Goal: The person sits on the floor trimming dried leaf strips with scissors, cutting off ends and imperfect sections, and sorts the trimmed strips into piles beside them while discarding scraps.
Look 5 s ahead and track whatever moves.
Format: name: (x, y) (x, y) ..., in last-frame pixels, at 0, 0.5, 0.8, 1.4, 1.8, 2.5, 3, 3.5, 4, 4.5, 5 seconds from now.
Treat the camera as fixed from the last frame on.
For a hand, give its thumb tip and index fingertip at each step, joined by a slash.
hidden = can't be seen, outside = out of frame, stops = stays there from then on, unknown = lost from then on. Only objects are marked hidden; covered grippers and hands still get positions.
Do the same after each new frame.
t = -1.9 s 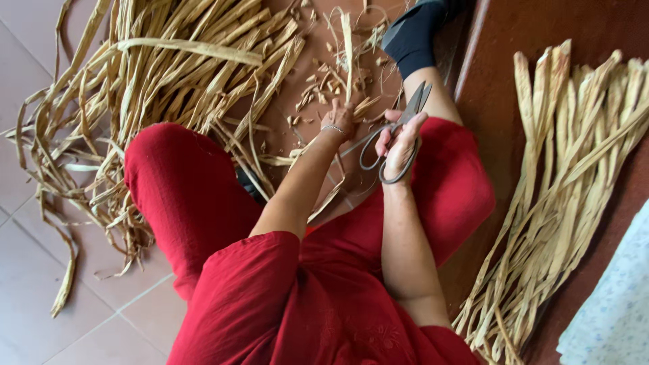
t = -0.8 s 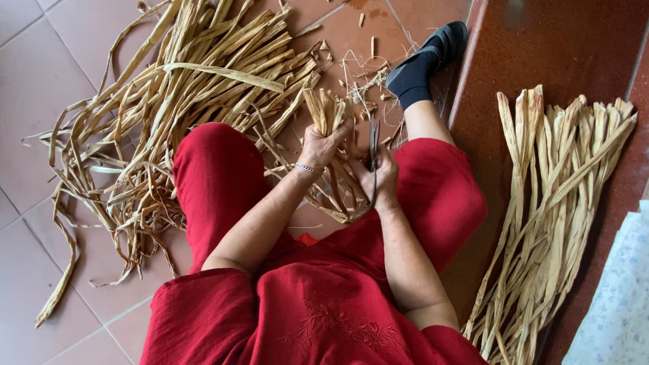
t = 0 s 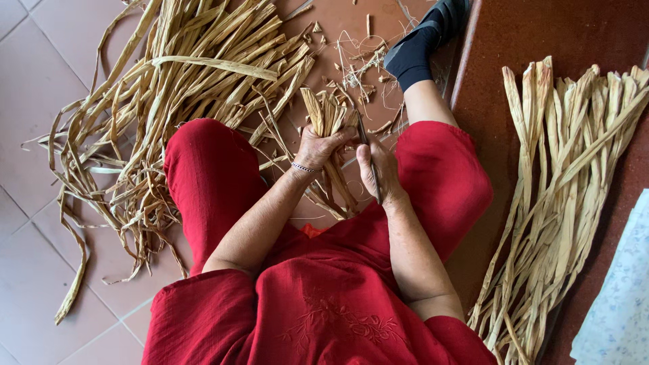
large metal scissors: (367, 148) (366, 149) (381, 138) (383, 137) (390, 137) (476, 146) (480, 214) (478, 252) (536, 273) (432, 189) (405, 159)
bundle of dried leaf strips: (330, 150) (331, 151) (333, 154) (340, 155) (353, 157) (385, 132) (374, 124) (356, 136) (352, 135) (295, 124) (310, 143)
left hand: (350, 131)/(349, 131) (352, 131)/(350, 135) (357, 146)/(353, 125) (353, 139)/(356, 127) (364, 155)/(361, 123) (398, 207)/(403, 183) (397, 115)/(406, 113) (280, 29)/(293, 42) outside outside (337, 111)/(345, 117)
right hand: (361, 144)/(357, 134) (363, 144)/(360, 144) (368, 136)/(367, 138) (368, 133)/(369, 136) (370, 134)/(373, 132) (465, 121)/(472, 113) (458, 196)/(479, 179) (456, 230)/(457, 239) (511, 260)/(516, 256) (395, 198)/(408, 181) (391, 158)/(402, 130)

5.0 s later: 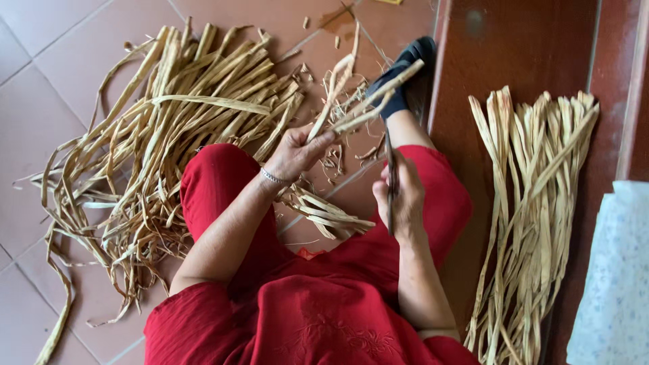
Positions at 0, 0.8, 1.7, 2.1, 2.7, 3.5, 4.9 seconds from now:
large metal scissors: (391, 177) (407, 165) (396, 177) (386, 176) (378, 183) (391, 178) (492, 192)
bundle of dried leaf strips: (304, 167) (311, 171) (315, 173) (315, 175) (317, 178) (321, 184) (390, 188)
left hand: (328, 138)/(335, 143) (334, 156)/(337, 156) (339, 153)/(343, 156) (345, 159)/(348, 157) (339, 153)/(343, 168) (348, 170)/(346, 169) (341, 205)/(348, 187)
right hand: (379, 177)/(387, 152) (407, 166)/(391, 153) (385, 174)/(393, 150) (371, 175)/(388, 151) (368, 181)/(377, 159) (383, 168)/(384, 159) (491, 174)/(478, 175)

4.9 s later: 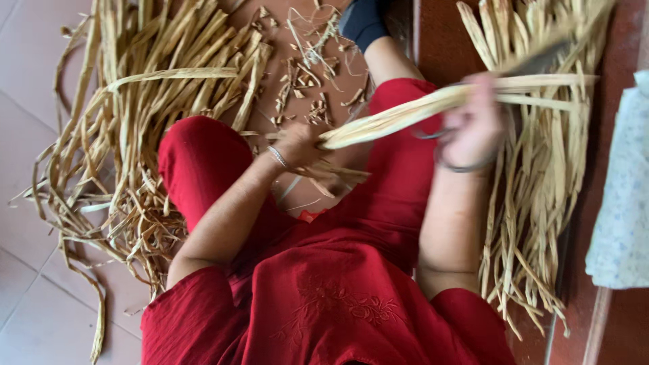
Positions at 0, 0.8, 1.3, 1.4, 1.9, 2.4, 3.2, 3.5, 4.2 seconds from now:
large metal scissors: (492, 101) (556, 346) (489, 320) (489, 325) outside (524, 281) (378, 115) (367, 113) (359, 117)
bundle of dried leaf strips: (380, 124) (489, 163) (508, 176) (508, 176) (508, 176) hidden hidden hidden hidden
loose heap of dried leaf strips: (132, 122) (132, 122) (132, 122) (132, 122) (132, 122) (132, 122) (132, 122) (114, 102) (170, 122)
left hand: (332, 153)/(336, 133) (443, 52)/(459, 40) (404, 101)/(424, 83) (369, 85)/(378, 71) (246, 64)/(239, 61) (182, 78)/(181, 71) (158, 110)/(95, 81) (171, 118)/(154, 116) (245, 128)/(202, 109)
right hand: (488, 80)/(473, 86) (591, 345)/(560, 341) (506, 324)/(498, 301) (524, 333)/(507, 299) (500, 344)/(477, 317) (549, 251)/(530, 239) (368, 106)/(366, 111) (355, 110)/(356, 112) (346, 114)/(348, 113)

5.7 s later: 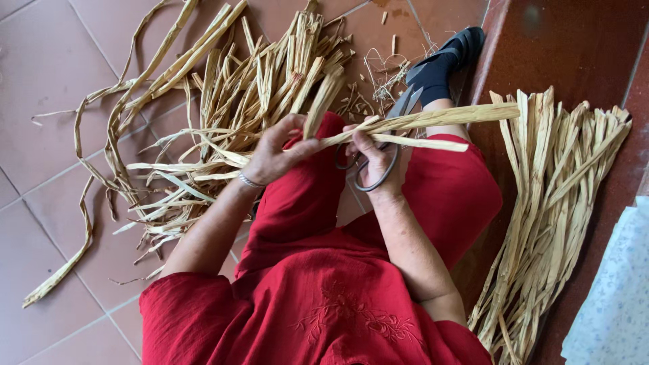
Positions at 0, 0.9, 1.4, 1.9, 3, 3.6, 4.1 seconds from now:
large metal scissors: (387, 137) (353, 149) (387, 127) (371, 120) hidden (413, 148) (435, 150)
small bunch of dried leaf strips: (284, 145) (312, 120) (277, 125) (291, 144) (210, 107) (288, 161) (317, 152)
left hand: (313, 146)/(311, 131) (356, 101)/(358, 94) (304, 118)/(298, 115) (310, 149)/(305, 146) (158, 181)/(140, 170) (336, 157)/(341, 141) (362, 131)/(365, 126)
right hand: (359, 134)/(366, 121) (324, 152)/(333, 139) (360, 127)/(368, 113) (345, 118)/(347, 108) unknown

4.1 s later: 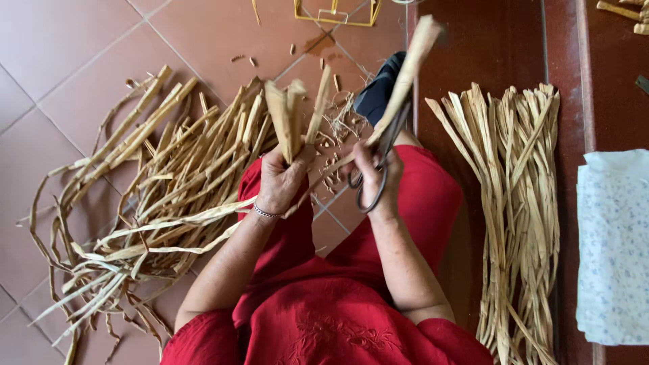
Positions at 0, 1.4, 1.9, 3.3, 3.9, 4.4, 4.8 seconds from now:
large metal scissors: (383, 152) (384, 164) (397, 172) (370, 183) (367, 182) stops
small bunch of dried leaf strips: (279, 182) (301, 184) (305, 191) (302, 192) stops
left hand: (316, 154)/(318, 148) (340, 168)/(341, 166) (333, 166)/(342, 152) (335, 169)/(339, 174) (335, 174)/(339, 175) (332, 172)/(337, 174) (330, 172)/(333, 179)
right hand: (358, 146)/(360, 148) (386, 157)/(364, 156) (401, 169)/(374, 161) (363, 176)/(362, 161) (366, 181)/(361, 172) (364, 179)/(356, 171) (363, 182)/(356, 176)

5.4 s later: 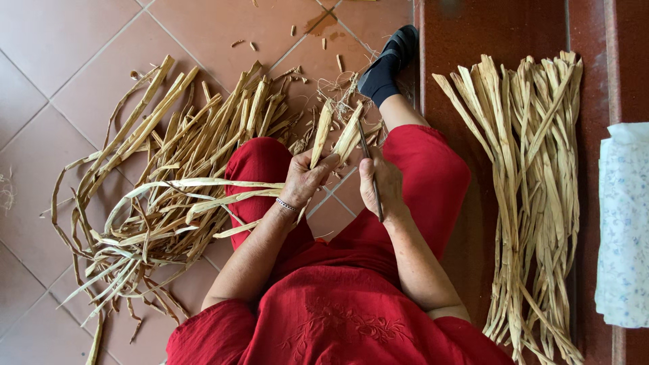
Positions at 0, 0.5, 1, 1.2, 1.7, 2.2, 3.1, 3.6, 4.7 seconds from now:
large metal scissors: (369, 164) (369, 165) (368, 168) (366, 170) (361, 178) (358, 178) (356, 182) (357, 176) (395, 169)
small bunch of dried leaf strips: (302, 178) (303, 180) (301, 177) (302, 176) (306, 176) (308, 180) (307, 181) (312, 183) (314, 189)
left hand: (334, 158)/(338, 163) (338, 160)/(337, 152) (340, 159)/(343, 155) (339, 158)/(345, 148) (339, 148)/(340, 142) (340, 149)/(343, 155) (337, 151)/(338, 159) (342, 157)/(342, 163) (356, 176)/(354, 149)
right hand: (366, 159)/(363, 161) (357, 157)/(360, 160) (358, 161)/(357, 162) (362, 165)/(356, 162) (359, 174)/(347, 158) (353, 175)/(350, 168) (352, 177)/(348, 174) (354, 173)/(349, 166) (372, 158)/(374, 168)

